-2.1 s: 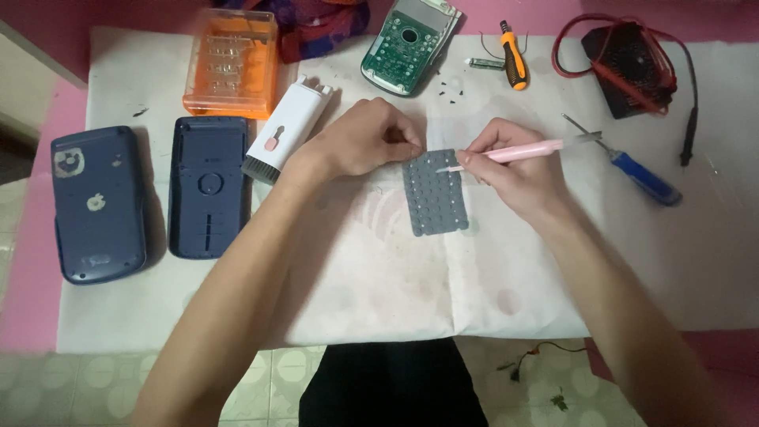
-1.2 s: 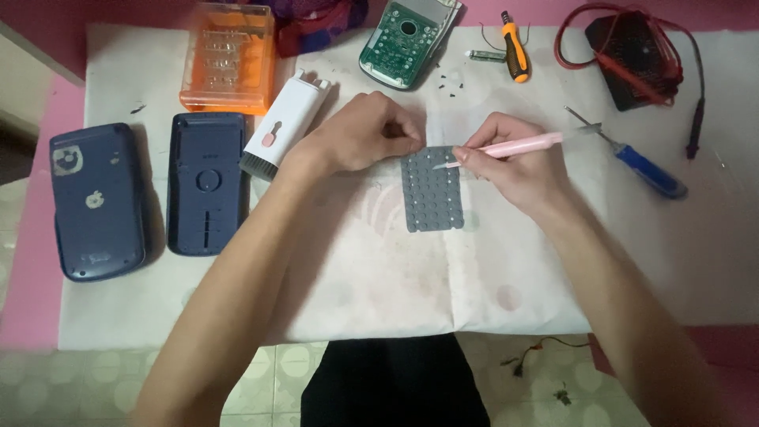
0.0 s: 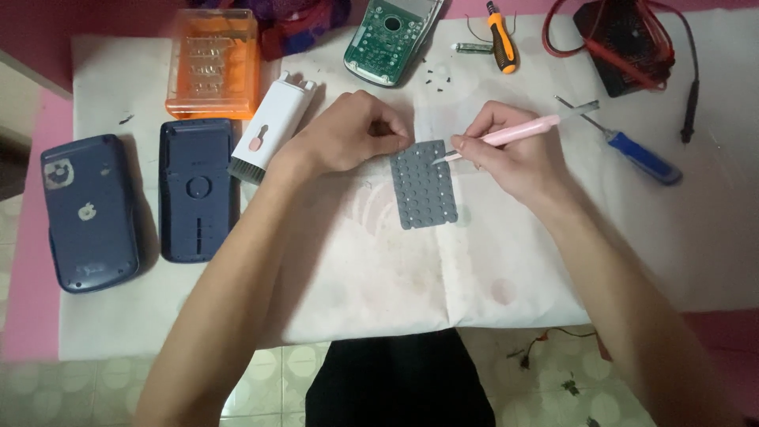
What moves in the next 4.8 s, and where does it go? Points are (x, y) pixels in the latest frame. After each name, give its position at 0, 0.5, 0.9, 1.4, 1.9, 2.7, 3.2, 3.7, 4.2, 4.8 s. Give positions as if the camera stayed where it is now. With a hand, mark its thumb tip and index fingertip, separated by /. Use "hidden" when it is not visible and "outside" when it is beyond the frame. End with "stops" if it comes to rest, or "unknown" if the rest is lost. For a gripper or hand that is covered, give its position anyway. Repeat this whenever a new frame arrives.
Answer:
pink pen-shaped cleaning tool: (515, 133) (523, 130) (525, 128) (545, 123) (526, 131) (527, 127) (518, 131) (516, 130) (516, 130) (509, 137)
left hand: (408, 149)/(411, 144) (409, 148)/(414, 143) (408, 149)/(411, 144) (408, 147)/(411, 142) (409, 147)/(412, 143) (408, 150)/(411, 145) (408, 149)/(413, 144) (406, 146)/(400, 155) stops
right hand: (460, 141)/(467, 144) (465, 139)/(474, 142) (467, 137)/(476, 142) (481, 134)/(492, 139) (473, 145)/(476, 145) (472, 142)/(477, 144) (459, 145)/(466, 146) (453, 143)/(467, 152) (452, 143)/(466, 151) (445, 145)/(461, 153)

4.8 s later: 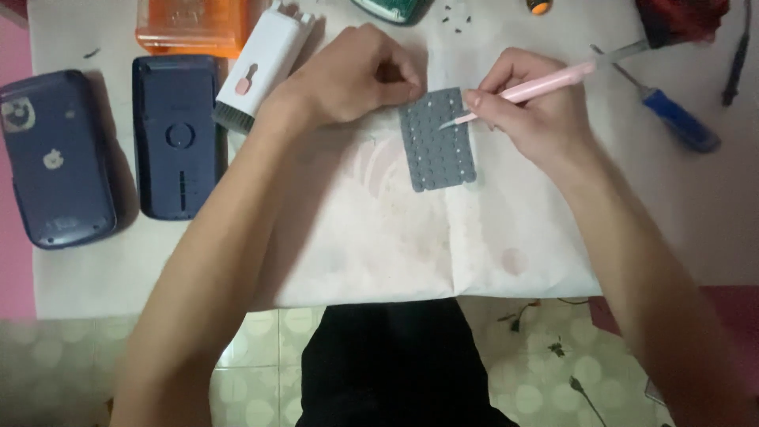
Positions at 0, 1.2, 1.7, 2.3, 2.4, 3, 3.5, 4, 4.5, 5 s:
pink pen-shaped cleaning tool: (540, 87) (527, 92) (532, 91) (523, 95) (522, 96) (525, 91) (512, 84) (507, 89) stops
left hand: (414, 93)/(405, 106) (416, 90)/(390, 91) (420, 91)/(418, 101) (417, 92)/(417, 104) (418, 93)/(418, 101) (414, 92)/(412, 99) (412, 93)/(408, 104) (412, 90)/(412, 101) (414, 91)/(416, 100) (413, 94)/(406, 103)
right hand: (463, 95)/(481, 104) (464, 96)/(477, 107) (461, 97)/(479, 101) (449, 104)/(470, 108) (445, 105)/(467, 112) (451, 98)/(472, 106) (460, 104)/(468, 104) (451, 105)/(463, 107) stops

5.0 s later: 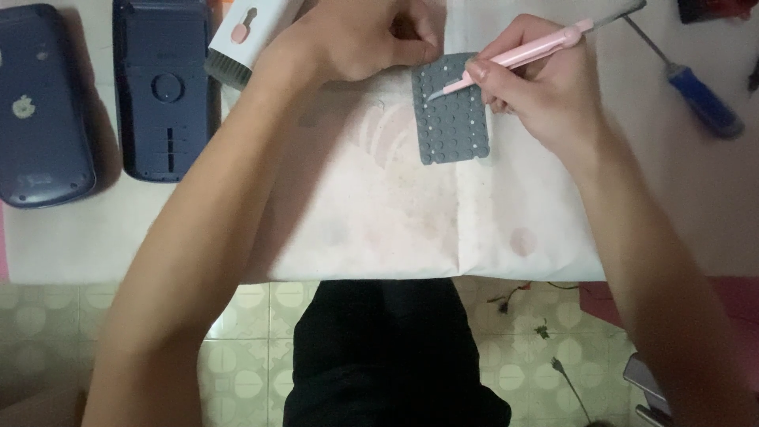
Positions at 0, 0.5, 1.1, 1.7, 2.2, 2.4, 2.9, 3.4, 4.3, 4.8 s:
pink pen-shaped cleaning tool: (533, 50) (534, 50) (538, 46) (535, 51) (528, 68) stops
right hand: (471, 64)/(487, 65) (473, 62)/(484, 68) (474, 59)/(488, 64) (471, 63)/(481, 65) (458, 81)/(467, 76) stops

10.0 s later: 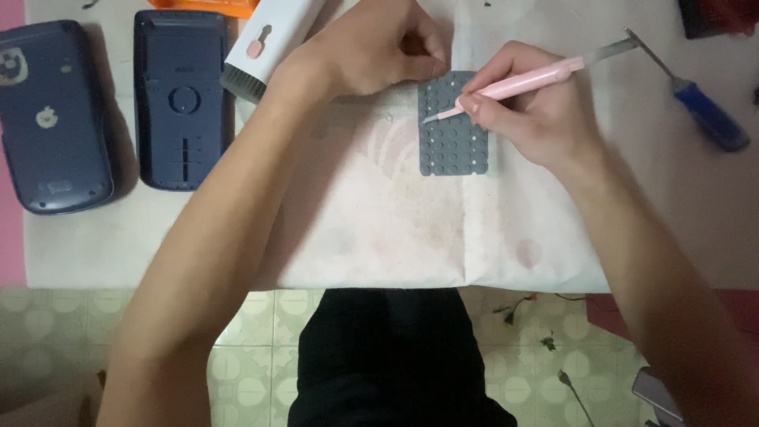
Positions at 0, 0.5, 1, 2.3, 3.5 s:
left hand: (431, 70)/(422, 80) (436, 68)/(424, 84) (437, 68)/(423, 86) (437, 69)/(437, 80) (437, 68)/(433, 81)

